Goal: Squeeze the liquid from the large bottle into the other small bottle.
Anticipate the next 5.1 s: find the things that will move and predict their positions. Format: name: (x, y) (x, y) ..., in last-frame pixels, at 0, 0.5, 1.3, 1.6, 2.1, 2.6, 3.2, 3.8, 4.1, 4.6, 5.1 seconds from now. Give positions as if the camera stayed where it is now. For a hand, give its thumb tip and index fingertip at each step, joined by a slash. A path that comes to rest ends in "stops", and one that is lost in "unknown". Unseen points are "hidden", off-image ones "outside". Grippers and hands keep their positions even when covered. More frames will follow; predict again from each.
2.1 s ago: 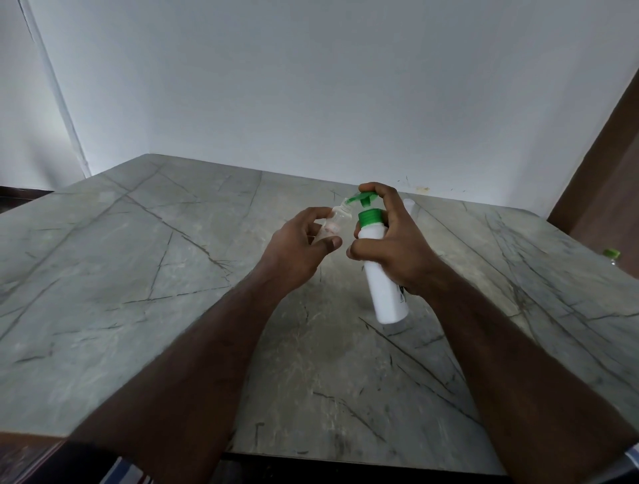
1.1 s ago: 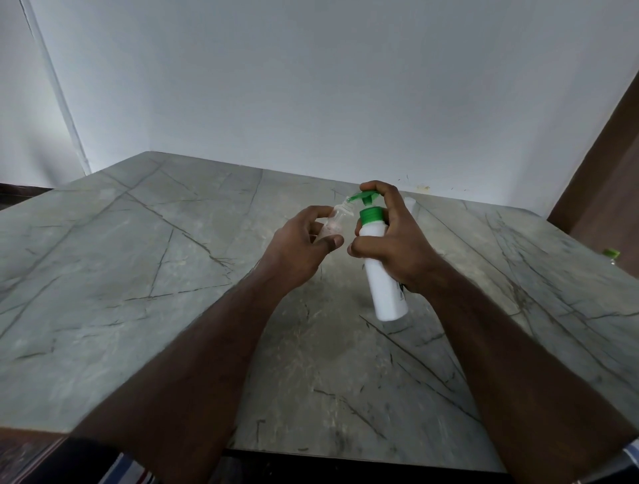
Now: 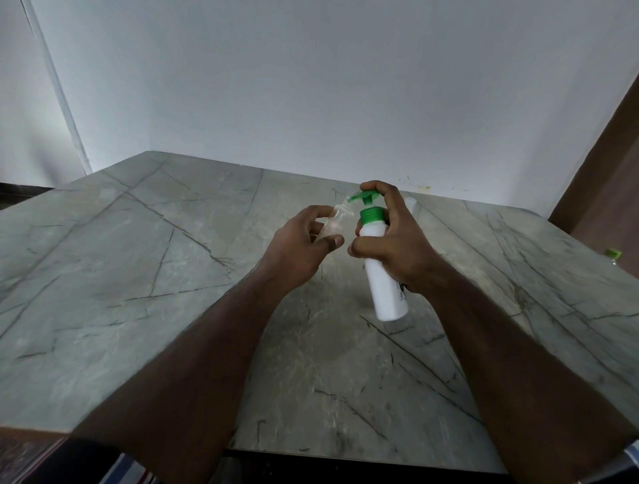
left hand: (341, 235)/(334, 209) (341, 235)/(334, 210) (341, 236)/(333, 209) (341, 236)/(334, 209) (346, 257)/(337, 209) (342, 255)/(336, 209) stops

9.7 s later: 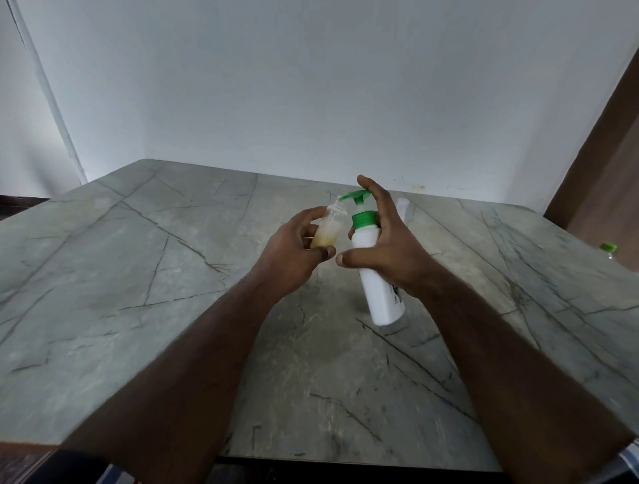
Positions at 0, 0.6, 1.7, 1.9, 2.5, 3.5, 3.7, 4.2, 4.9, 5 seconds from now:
right hand: (336, 260)/(357, 179) (339, 257)/(353, 190) (336, 255)/(352, 188) (336, 256)/(352, 187) (336, 256)/(351, 187) (334, 256)/(349, 189) (336, 257)/(350, 188) (334, 256)/(350, 188) (336, 256)/(350, 190) (336, 255)/(352, 195)

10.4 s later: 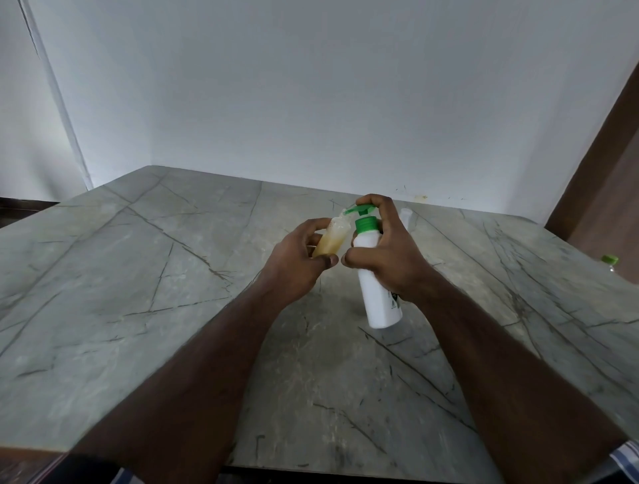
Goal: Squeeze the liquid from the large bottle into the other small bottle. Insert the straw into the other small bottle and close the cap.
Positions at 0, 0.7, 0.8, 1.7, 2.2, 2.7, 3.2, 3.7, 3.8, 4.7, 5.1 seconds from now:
large white bottle with green pump: (374, 272) (371, 275) (372, 273) (369, 274) (374, 257) (337, 231) (323, 226) (350, 205) stops
small clear bottle: (333, 237) (332, 237) (333, 237) (334, 238) (329, 229) (313, 222) (310, 222) (323, 229) (326, 233) stops
left hand: (337, 257)/(331, 220) (338, 256)/(330, 219) (337, 256)/(331, 220) (338, 257)/(332, 222) (335, 248)/(323, 215) (320, 237)/(303, 205) (315, 241)/(302, 212) (328, 250)/(315, 220) (330, 252)/(319, 221) (333, 253)/(319, 223) (329, 257)/(320, 226)
right hand: (342, 261)/(356, 202) (340, 261)/(357, 201) (339, 259)/(358, 203) (342, 261)/(356, 202) (352, 244)/(384, 181) (331, 222)/(362, 157) (320, 227)/(351, 165) (366, 238)/(369, 206) (394, 241)/(388, 228) (393, 270)/(400, 265) (384, 269)/(392, 264)

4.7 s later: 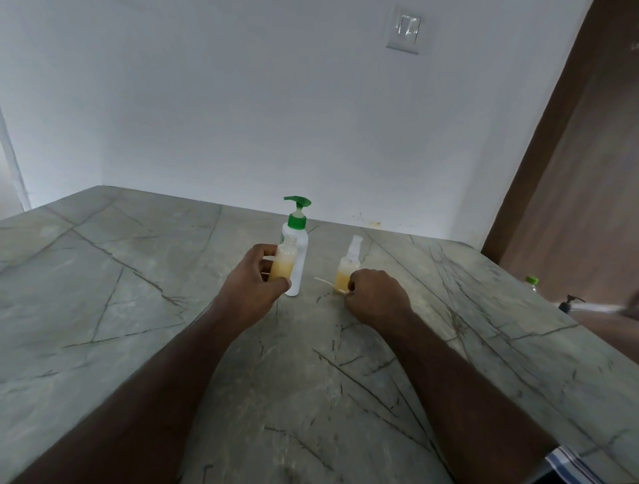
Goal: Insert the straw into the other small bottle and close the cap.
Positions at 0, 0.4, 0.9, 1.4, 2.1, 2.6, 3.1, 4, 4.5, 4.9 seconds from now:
small clear bottle: (284, 261) (281, 262) (286, 265) (291, 269) stops
blue spray cap with straw: (341, 291) (339, 296) (339, 280) (338, 267) (345, 208) (306, 236) (306, 231) (306, 226) (303, 229) (303, 231)
left hand: (289, 278)/(276, 249) (285, 282)/(277, 252) (291, 285)/(282, 254) (298, 288)/(286, 257) (296, 283)/(285, 252) (302, 282)/(291, 250) stops
right hand: (346, 293)/(353, 288) (338, 292)/(346, 287) (342, 278)/(340, 276) (348, 258)/(340, 260) (356, 198)/(343, 197) (306, 228)/(298, 216) (301, 230)/(296, 219) (293, 234)/(304, 199) (298, 233)/(305, 198) (302, 236)/(304, 200)

